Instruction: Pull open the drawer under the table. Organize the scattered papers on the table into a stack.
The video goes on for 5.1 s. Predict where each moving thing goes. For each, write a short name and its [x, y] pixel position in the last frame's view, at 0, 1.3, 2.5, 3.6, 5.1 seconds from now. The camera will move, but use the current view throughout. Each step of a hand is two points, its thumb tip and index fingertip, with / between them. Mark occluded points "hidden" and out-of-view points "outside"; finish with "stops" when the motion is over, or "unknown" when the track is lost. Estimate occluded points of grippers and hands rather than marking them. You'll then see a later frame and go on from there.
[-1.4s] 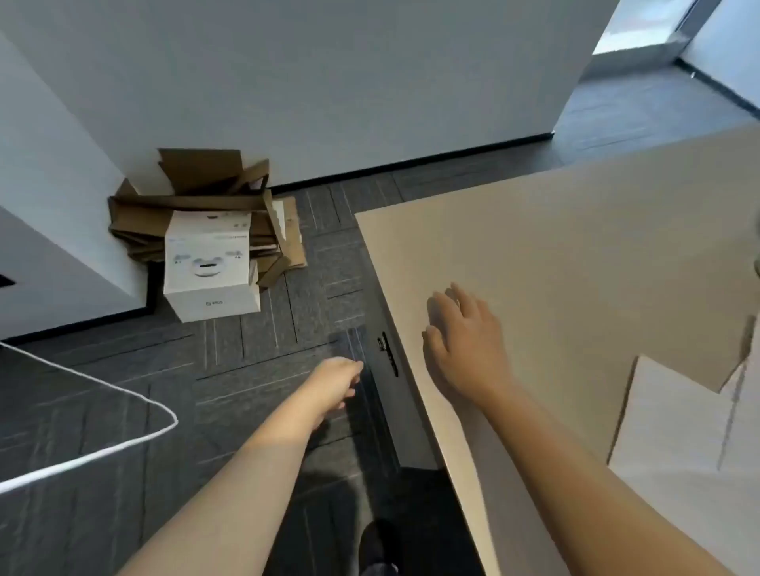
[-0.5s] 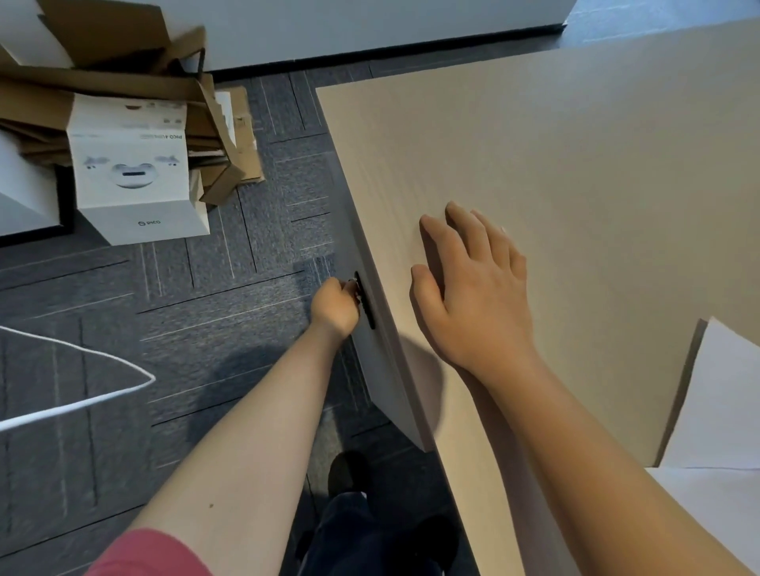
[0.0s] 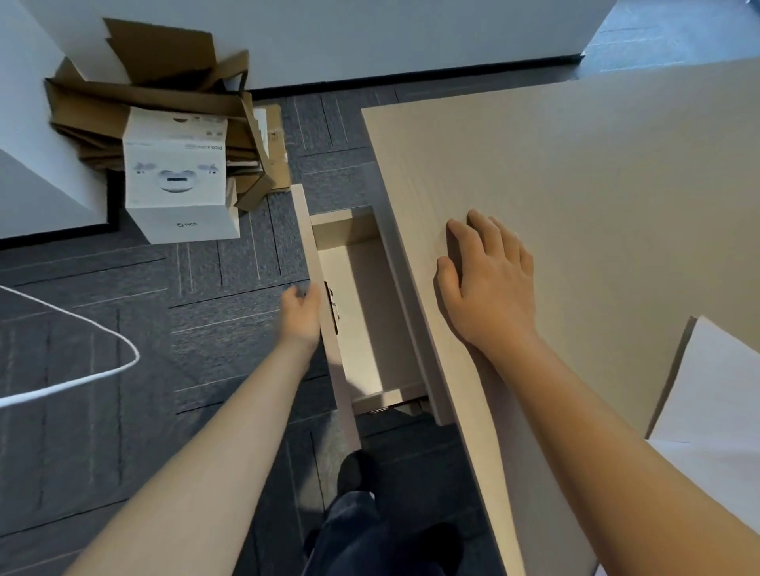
light wooden drawer: [356, 311] [282, 279] stops
stack of white papers: [718, 475] [718, 475] outside outside [631, 448]
left hand: [316, 284]/[314, 287] outside/[719, 357] outside outside [709, 433]/[681, 397]
right hand: [443, 256]/[452, 219] outside outside outside outside

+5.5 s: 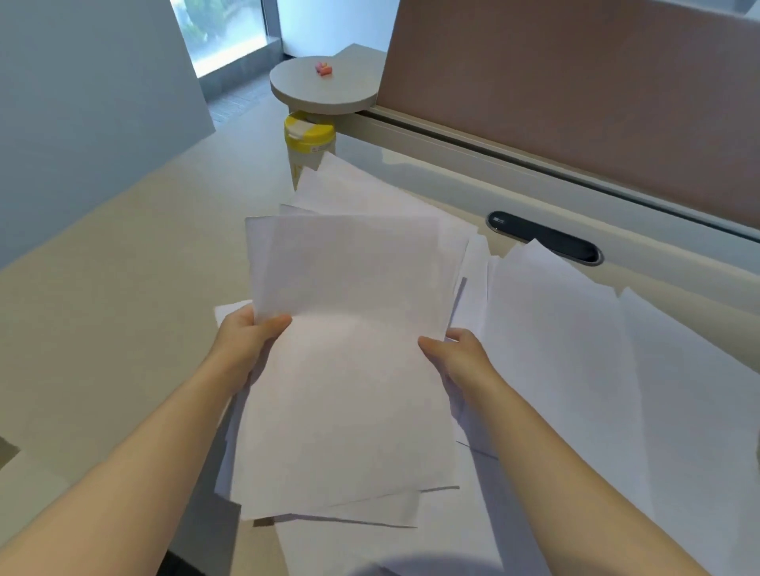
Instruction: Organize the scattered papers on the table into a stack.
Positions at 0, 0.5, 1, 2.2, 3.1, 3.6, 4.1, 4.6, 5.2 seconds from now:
stack of white papers: [350, 356] [469, 371] [533, 404] [477, 420] [551, 393] [543, 385] [506, 340] [380, 394] [378, 336]
left hand: [286, 319]/[292, 314] [387, 336]/[381, 335] [419, 355]/[423, 363] [408, 389]/[401, 367] [490, 342]/[494, 351] [492, 340]/[465, 315] [452, 323]/[446, 303] [294, 392]/[295, 391] [302, 326]/[271, 300]
right hand: [419, 339]/[431, 331] [545, 359]/[544, 355] [603, 396]/[603, 403] [536, 397]/[534, 389] [672, 423]/[702, 417] [627, 368]/[634, 355] [579, 359]/[578, 358] [453, 380]/[456, 377] [443, 356]/[444, 342]

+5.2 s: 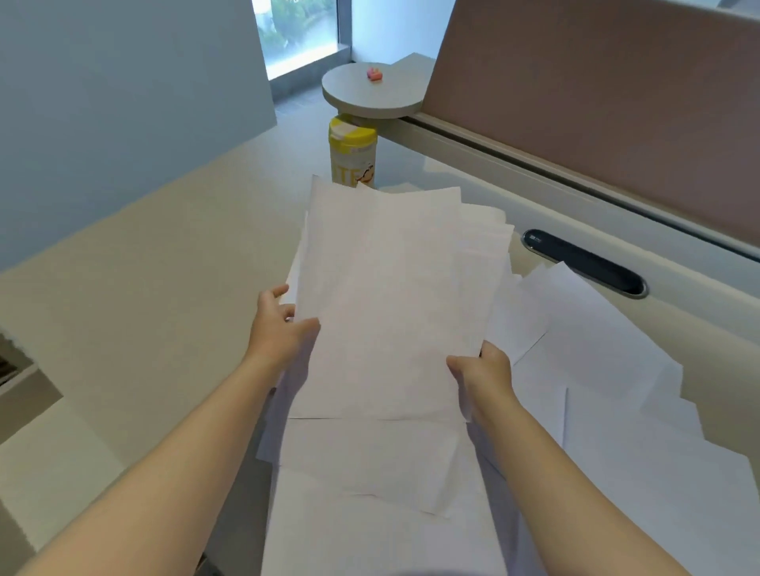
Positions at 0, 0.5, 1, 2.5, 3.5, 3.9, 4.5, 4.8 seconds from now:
stack of white papers: [386, 338] [419, 342] [381, 321] [550, 464] [504, 378] [507, 398] [553, 484] [562, 469]
left hand: [314, 318]/[290, 289] [313, 284]/[292, 267] [318, 257]/[326, 269] [481, 408]/[483, 407] [449, 324]/[452, 312] [444, 365]/[440, 366] [498, 426]/[486, 419] [492, 405]/[491, 407]
right hand: [450, 368]/[452, 354] [495, 370]/[495, 369] [451, 324]/[447, 321] outside [581, 405]/[578, 386] [619, 415]/[610, 405] [640, 475]/[620, 477] [648, 473]/[644, 443]

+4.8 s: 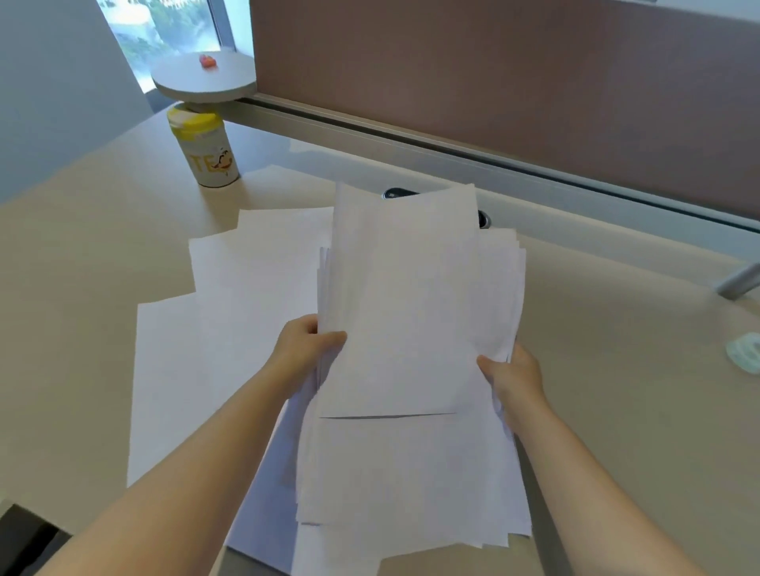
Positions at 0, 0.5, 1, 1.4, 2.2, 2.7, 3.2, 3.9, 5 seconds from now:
stack of white papers: [410, 374] [327, 344] [306, 325] [277, 310] [237, 307] [229, 286] [254, 326] [289, 348] [330, 302]
left hand: [342, 336]/[342, 337] [208, 307]/[179, 319] [186, 288]/[167, 284] [157, 275]/[159, 276] [151, 254]/[174, 263] [170, 275]/[178, 274] [188, 301]/[184, 295] [211, 322]/[209, 316] [281, 259]/[253, 230]
right hand: [477, 360]/[474, 338] [390, 312]/[390, 305] [358, 295]/[359, 287] [348, 272]/[351, 264] [285, 275]/[291, 273] [279, 262]/[280, 250] [403, 336]/[412, 335] [392, 335]/[390, 332] [397, 287]/[448, 278]

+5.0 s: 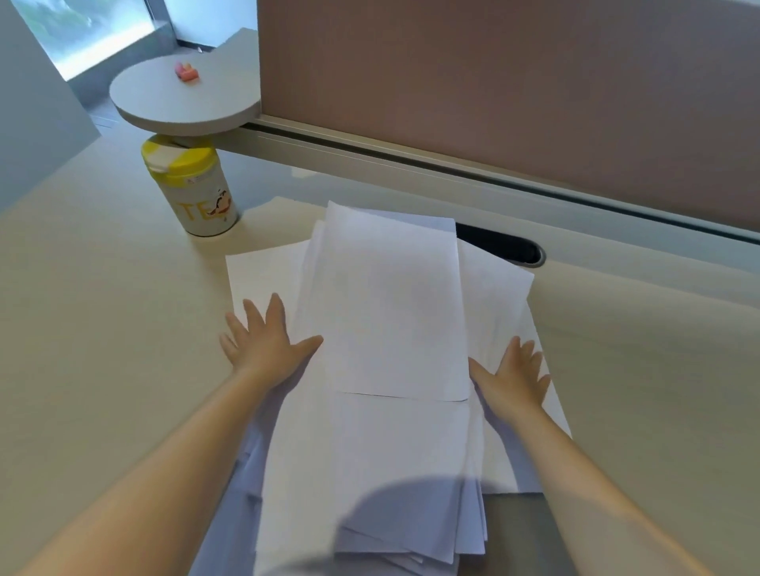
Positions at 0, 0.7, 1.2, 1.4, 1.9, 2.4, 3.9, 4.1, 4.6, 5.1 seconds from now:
stack of white papers: [386, 380] [356, 374] [353, 384] [353, 387] [340, 370] [328, 380] [335, 124] [331, 63] [355, 302] [338, 270]
left hand: [318, 333]/[272, 293] [277, 327]/[213, 324] [272, 357]/[248, 350] [282, 351]/[261, 364] [261, 358]/[252, 353] [241, 377]/[236, 379] [141, 382]/[108, 285] [197, 357]/[119, 245] [224, 344]/[188, 277] [227, 261]/[193, 210]
right hand: [465, 354]/[518, 334] [448, 340]/[480, 330] [476, 353]/[475, 350] [458, 374]/[468, 365] [451, 348]/[444, 347] [431, 356]/[414, 365] [505, 276]/[489, 241] [515, 262]/[504, 210] [468, 295]/[489, 262] [440, 229]/[455, 194]

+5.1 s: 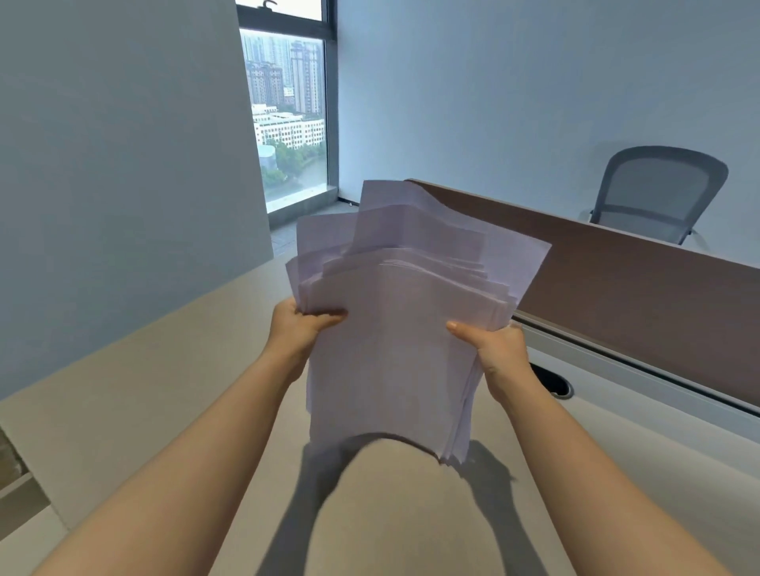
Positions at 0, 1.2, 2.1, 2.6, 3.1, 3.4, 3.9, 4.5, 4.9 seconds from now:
stack of white papers: [392, 333] [390, 356] [396, 357] [391, 354] [389, 352] [369, 344] [369, 359] [353, 356] [351, 350]
left hand: [346, 317]/[340, 294] [319, 262]/[324, 276] [344, 343]/[349, 317] [346, 343]/[349, 320] [350, 369]/[349, 345] [326, 318]/[329, 322] [283, 333]/[223, 312] [275, 347]/[276, 331] [282, 342]/[285, 321]
right hand: [443, 323]/[454, 309] [462, 307]/[463, 280] [444, 368]/[446, 347] [437, 353]/[442, 332] [431, 362]/[435, 343] [436, 318]/[479, 275] [453, 332]/[444, 314] [424, 366]/[423, 349] [422, 364]/[420, 348]

